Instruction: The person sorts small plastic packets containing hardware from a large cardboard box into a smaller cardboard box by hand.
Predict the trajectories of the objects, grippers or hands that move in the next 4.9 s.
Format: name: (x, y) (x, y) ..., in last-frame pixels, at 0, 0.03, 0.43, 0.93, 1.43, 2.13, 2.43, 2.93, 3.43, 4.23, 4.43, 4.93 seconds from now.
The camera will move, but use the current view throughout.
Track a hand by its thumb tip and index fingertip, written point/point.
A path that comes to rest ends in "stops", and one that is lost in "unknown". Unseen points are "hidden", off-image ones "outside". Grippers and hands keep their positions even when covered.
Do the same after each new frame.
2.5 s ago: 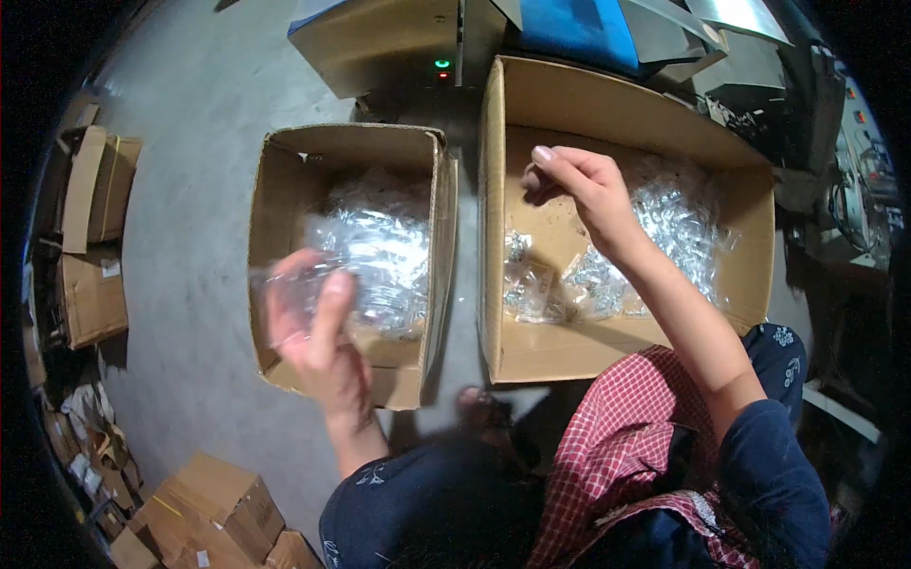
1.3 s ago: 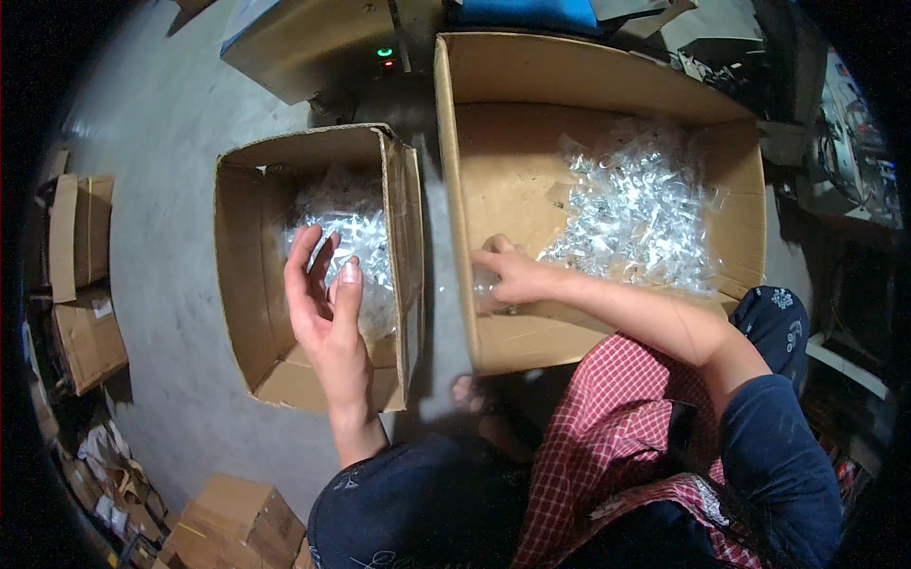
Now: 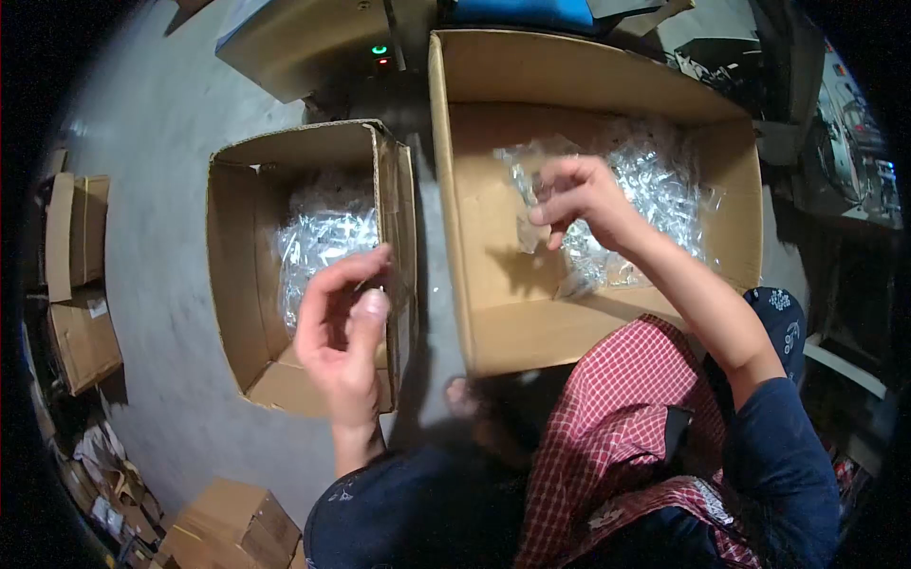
clear hardware packet: (532, 185) (530, 173) (342, 296) hidden hidden hidden hidden hidden hidden hidden hidden hidden
bunch of clear hardware packets: hidden hidden hidden (600, 267) (555, 282) (520, 269) (509, 273) (514, 300) (509, 309) (472, 278) (464, 267) (459, 267)
left hand: (378, 298)/(365, 263) (389, 298)/(371, 255) (335, 290)/(328, 254) (368, 285)/(378, 259) (497, 300)/(475, 240) (441, 270)/(437, 255) (457, 275)/(441, 258) (473, 297)/(448, 233) (488, 292)/(465, 228) (456, 288)/(431, 237) (442, 277)/(422, 232) (414, 278)/(411, 241)
right hand: (544, 222)/(543, 212) (540, 207)/(543, 194) (456, 259)/(418, 209) (610, 266)/(592, 256) (565, 281)/(527, 263) (526, 291)/(511, 272) (517, 307)/(503, 286) (532, 368)/(503, 331) (524, 373)/(502, 344) (476, 267)/(489, 254) (512, 255)/(480, 221) (505, 261)/(462, 174)

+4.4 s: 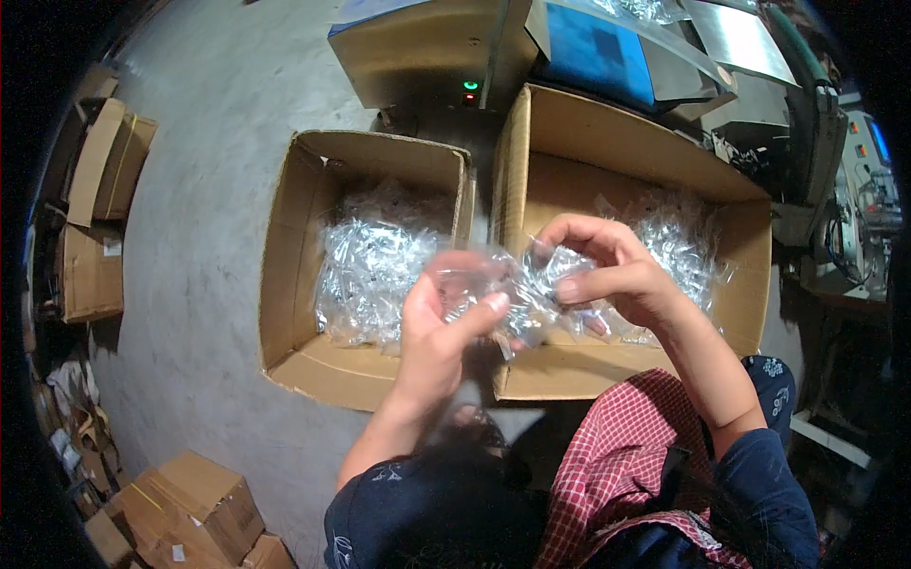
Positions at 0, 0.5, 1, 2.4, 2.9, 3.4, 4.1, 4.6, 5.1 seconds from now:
bunch of clear hardware packets: (521, 294) (516, 294) (361, 252) hidden hidden hidden hidden hidden hidden
clear hardware packet: hidden hidden (579, 273) (472, 324) hidden hidden hidden hidden hidden
clear hardware packet: hidden hidden hidden (505, 186) (405, 293) hidden hidden hidden hidden
small bunch of clear hardware packets: hidden hidden hidden hidden hidden (586, 255) (475, 247) (410, 280) hidden
left hand: (502, 299)/(487, 259) (476, 295)/(476, 265) (369, 265)/(350, 236) (454, 336)/(465, 289) (387, 317)/(377, 263) (428, 305)/(432, 268) (474, 317)/(449, 257) (425, 298)/(381, 248) (434, 298)/(431, 256)
right hand: (564, 290)/(540, 259) (558, 294)/(531, 218) (574, 227)/(547, 220) (547, 139)/(509, 115) (507, 139)/(504, 91) (587, 249)/(591, 240) (523, 246)/(504, 212) (571, 214)/(567, 189) (530, 301)/(535, 295)

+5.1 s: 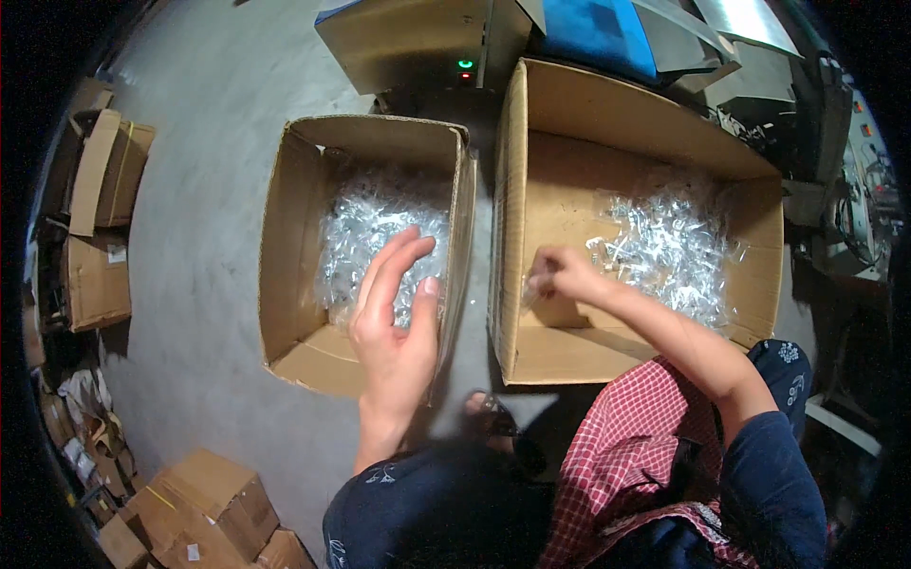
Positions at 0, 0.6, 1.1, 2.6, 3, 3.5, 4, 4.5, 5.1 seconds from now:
clear hardware packet: (537, 286) (384, 233) hidden hidden hidden hidden hidden hidden hidden
bunch of clear hardware packets: hidden hidden (650, 257) (470, 217) (456, 222) (468, 234) (480, 209) (437, 201) (417, 204)
left hand: (428, 284)/(422, 241) (405, 272)/(374, 240) (420, 291)/(434, 271) (366, 254)/(377, 254) (397, 268)/(380, 265) (373, 288)/(352, 290) (395, 307)/(406, 306) (439, 316)/(451, 287) (357, 274)/(348, 261)
right hand: (534, 285)/(539, 278) (584, 261)/(573, 191) (643, 269)/(636, 258) (484, 168)/(414, 161) (483, 173)/(421, 161) (474, 174)/(442, 170) (473, 171)/(444, 169) (450, 165)/(416, 153) (460, 161)/(385, 172)

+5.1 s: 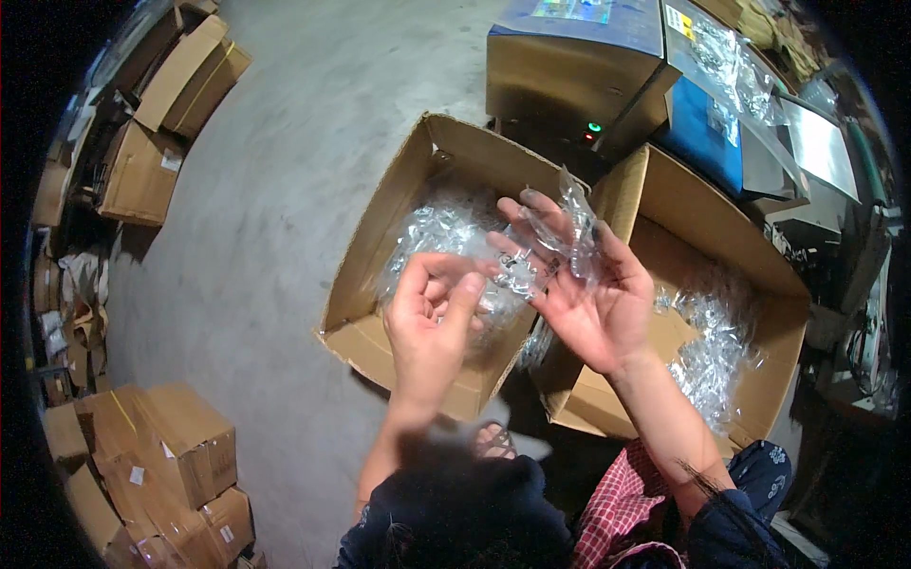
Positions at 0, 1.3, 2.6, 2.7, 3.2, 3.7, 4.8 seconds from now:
bunch of clear hardware packets: (555, 239) (554, 275) (546, 231) (547, 212) hidden hidden hidden
left hand: (475, 278)/(468, 263) (427, 275)/(427, 262) (524, 315)/(526, 307) (516, 322)/(519, 320) (509, 340)/(522, 277) (509, 415)/(514, 383) (455, 428)/(452, 421)
right hand: (608, 219)/(531, 198) (570, 278)/(539, 265) (560, 261)/(561, 238) (576, 241)/(578, 222) (635, 255)/(649, 229) (678, 266)/(695, 254) (651, 291)/(642, 249)

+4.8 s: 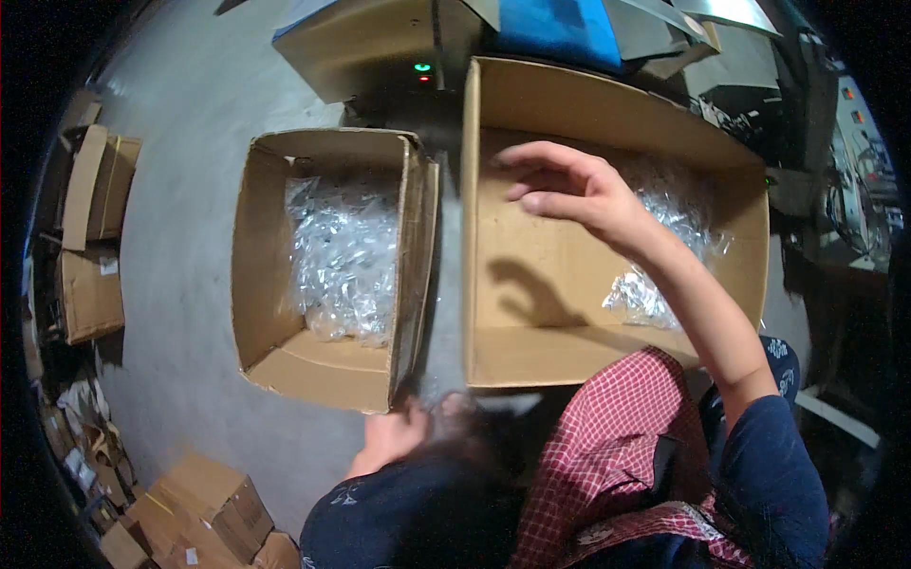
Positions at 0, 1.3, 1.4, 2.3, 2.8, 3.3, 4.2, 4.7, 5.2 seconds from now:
bunch of clear hardware packets: hidden (466, 280) (451, 280) (386, 257) (391, 248) (366, 241) (381, 243) (451, 157) hidden
left hand: (417, 411)/(414, 404) (321, 269)/(303, 245) (339, 278)/(318, 251) (340, 281)/(352, 293) (378, 296)/(383, 269) (339, 297)/(339, 279) (349, 302)/(353, 279) (233, 342)/(237, 325) (317, 305)/(289, 272)
right hand: (536, 213)/(514, 171) (448, 260)/(427, 239) (428, 250)/(413, 232) (392, 203)/(354, 204) (421, 277)/(347, 177) (393, 220)/(377, 205) (381, 299)/(363, 248) (429, 151)/(450, 131) (644, 205)/(665, 170)

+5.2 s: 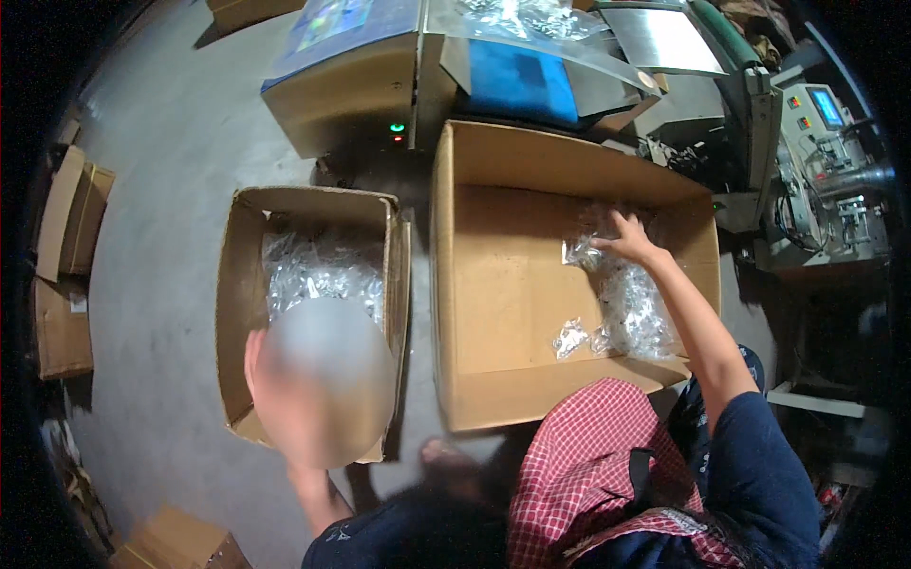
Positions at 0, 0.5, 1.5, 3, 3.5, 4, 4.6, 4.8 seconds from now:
bunch of clear hardware packets: hidden (521, 292) (494, 365) (378, 317) (350, 299) hidden hidden hidden
clear hardware packet: hidden hidden hidden hidden hidden (492, 245) (495, 233) (426, 293)
left hand: (295, 363)/(266, 331) (341, 353)/(349, 335) (327, 335)/(330, 327) (360, 358)/(354, 339) (331, 343)/(319, 318) (267, 357)/(236, 336) (357, 357)/(315, 319) (427, 358)/(386, 304)
right hand: (591, 246)/(610, 210) (516, 299)/(506, 281) (461, 363)/(384, 304) (365, 274)/(363, 232) (370, 273)/(343, 229) (504, 194)/(527, 163) (490, 273)/(497, 218) (454, 339)/(431, 269)

